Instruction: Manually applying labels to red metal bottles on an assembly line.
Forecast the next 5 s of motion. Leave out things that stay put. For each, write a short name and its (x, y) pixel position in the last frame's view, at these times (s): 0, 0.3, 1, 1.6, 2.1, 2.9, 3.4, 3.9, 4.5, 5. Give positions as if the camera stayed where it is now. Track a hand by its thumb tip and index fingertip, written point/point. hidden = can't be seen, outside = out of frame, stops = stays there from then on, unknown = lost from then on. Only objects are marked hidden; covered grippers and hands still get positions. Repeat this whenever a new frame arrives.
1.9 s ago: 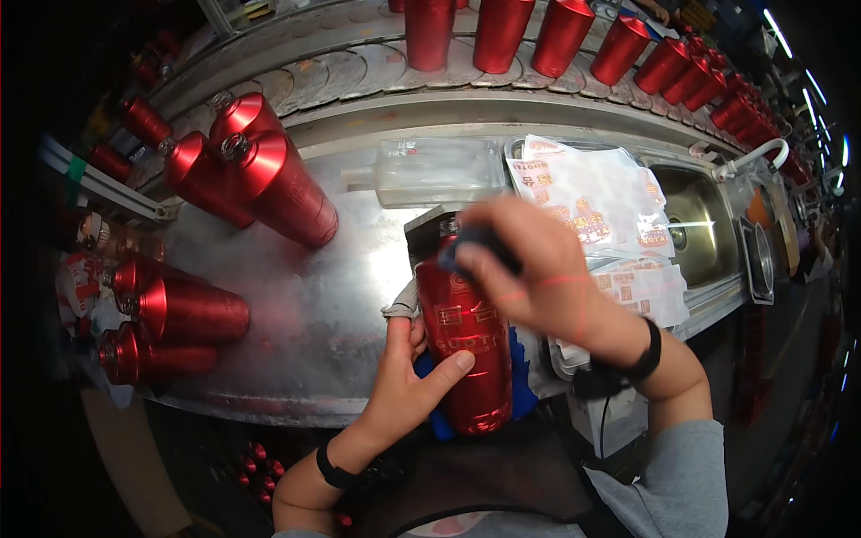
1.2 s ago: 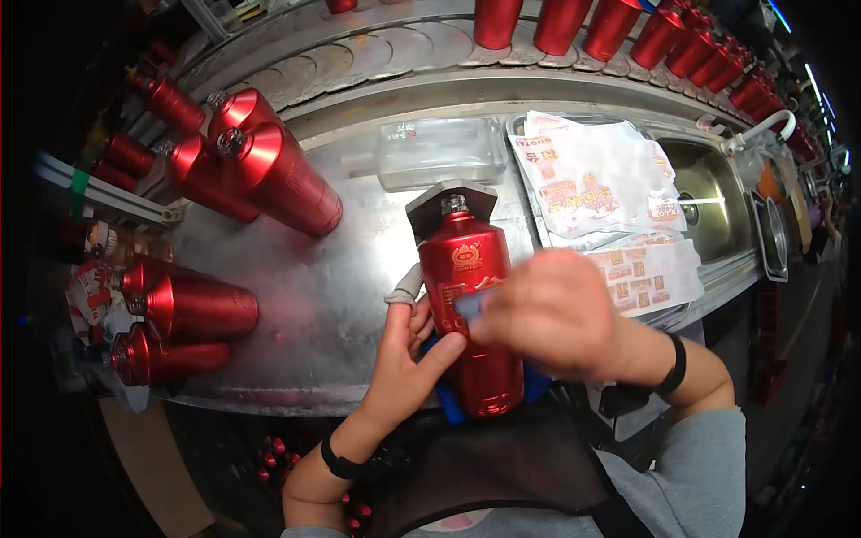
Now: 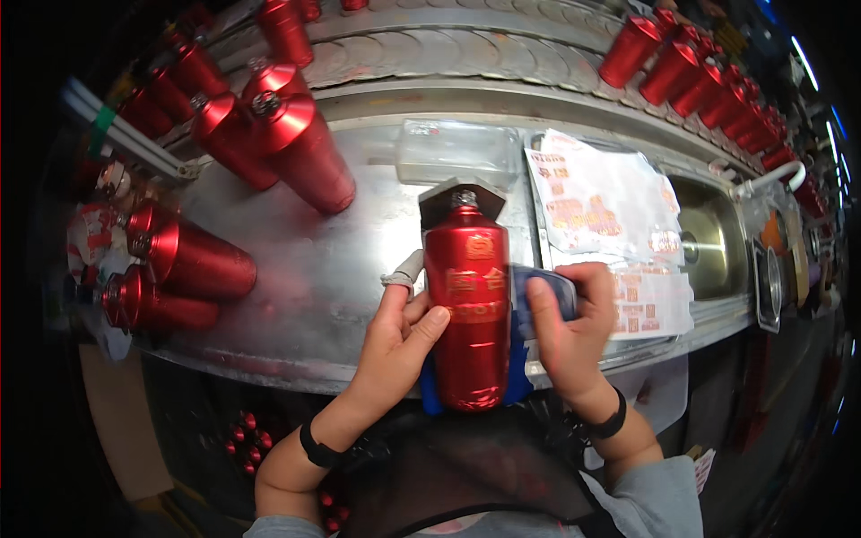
blue squeegee: (541, 299) (462, 334) (522, 315) (465, 327) (504, 296) (536, 297) (523, 318) hidden hidden hidden
left hand: (445, 310)/(427, 254) (428, 303)/(416, 250) (474, 331)/(468, 272) (420, 311)/(423, 265) (450, 297)/(431, 246) (481, 328)/(478, 274) (440, 349)/(438, 306) (440, 340)/(434, 284) (469, 311)/(464, 266) (427, 362)/(426, 316)
right hand: (534, 280)/(558, 268) (471, 373)/(459, 355) (511, 329)/(519, 307) (480, 369)/(461, 350) (512, 318)/(512, 305) (535, 280)/(547, 273) (522, 302)/(538, 287) (492, 301)/(513, 292) (489, 328)/(505, 320) (592, 276)/(584, 263)

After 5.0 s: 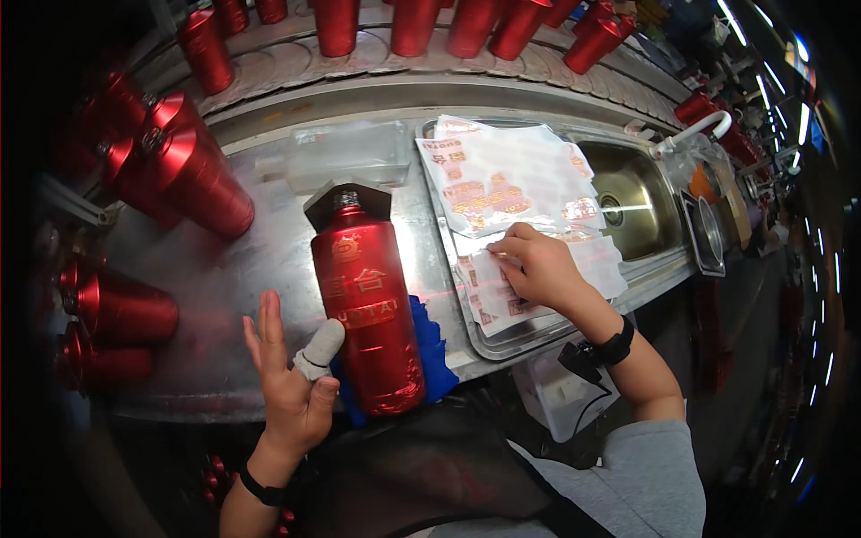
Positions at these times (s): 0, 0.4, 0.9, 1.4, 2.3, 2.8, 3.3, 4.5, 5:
blue squeegee: hidden (523, 272) (496, 318) (450, 387) hidden hidden hidden hidden hidden
small square gold label: (509, 266) (497, 262) (373, 362) (369, 362) (377, 360) stops
left hand: (339, 376)/(333, 329) (322, 365)/(314, 312) (374, 382)/(323, 290) (364, 384)/(320, 311) (351, 383)/(310, 315) (377, 374)/(319, 295) (384, 380)/(317, 294) (383, 375)/(323, 293) (378, 363)/(322, 292)
right hand: (507, 261)/(496, 249) (502, 251)/(506, 245) (411, 346)/(419, 329) (407, 390)/(414, 385) (417, 365)/(427, 351) (389, 360)/(423, 320) (387, 361)/(423, 320) (389, 374)/(422, 322) (388, 361)/(426, 322)

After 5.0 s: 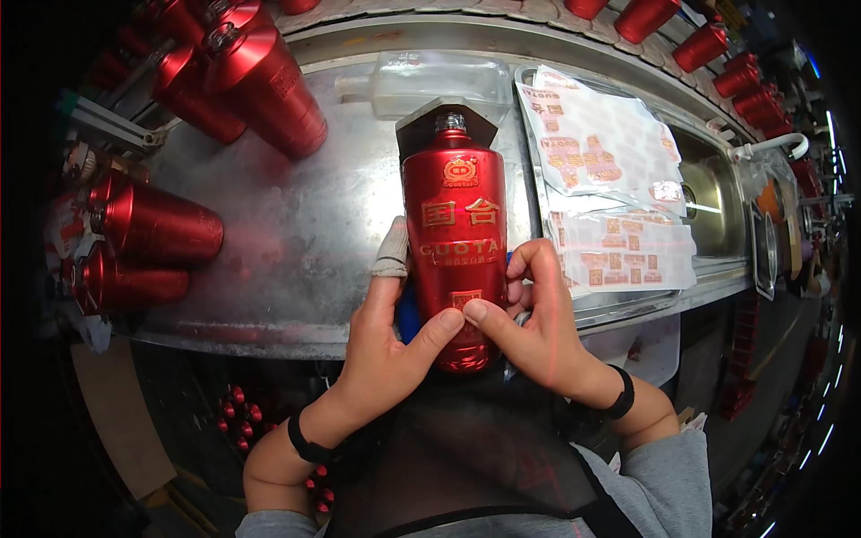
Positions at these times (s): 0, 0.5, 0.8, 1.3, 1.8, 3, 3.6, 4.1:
blue squeegee: hidden hidden hidden hidden hidden (514, 259) (485, 360) (425, 375)
left hand: (458, 311)/(402, 223) (455, 323)/(404, 230) (451, 315)/(400, 227) (454, 307)/(399, 223) (445, 313)/(401, 230) (463, 337)/(413, 237) (444, 338)/(412, 239) (415, 320)/(413, 237)
right hand: (468, 311)/(513, 273) (480, 308)/(512, 277) (471, 315)/(510, 275) (469, 301)/(511, 276) (488, 309)/(513, 280) (507, 264)/(511, 231) (503, 376)/(496, 364) (432, 410)/(420, 400)

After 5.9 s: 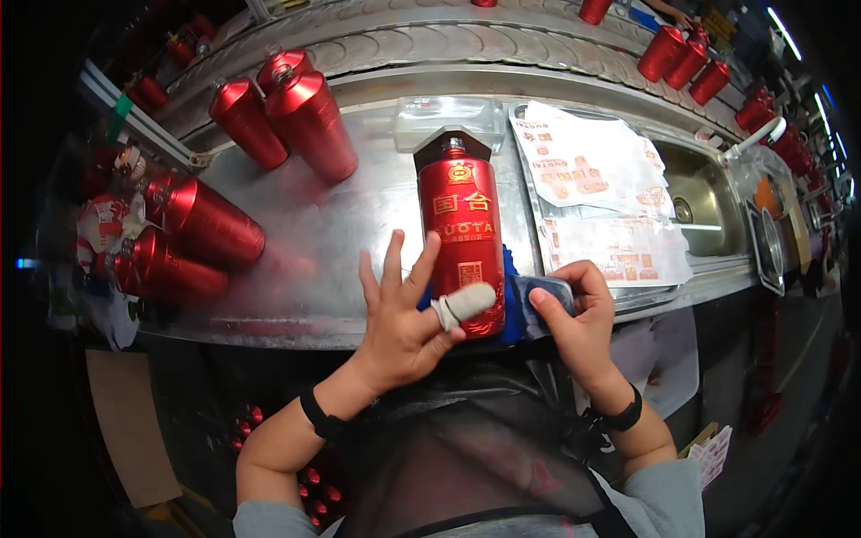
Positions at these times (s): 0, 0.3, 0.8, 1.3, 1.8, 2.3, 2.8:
red bottle with gold lettering: (460, 237) (460, 237) (460, 237) (460, 237) (467, 264) (247, 455) (364, 495)
blue squeegee: (541, 304) (456, 275) (500, 297) (559, 280) hidden hidden hidden
left hand: (466, 327)/(471, 296) (433, 335)/(436, 298) (451, 319)/(460, 274) (437, 266)/(442, 226) (459, 149)/(473, 163) (237, 436)/(233, 432) (356, 498)/(356, 505)
right hand: (534, 292)/(548, 284) (474, 309)/(458, 295) (490, 300)/(503, 282) (563, 266)/(562, 258) (491, 332)/(514, 271) (389, 339)/(309, 314) (409, 219)/(382, 172)

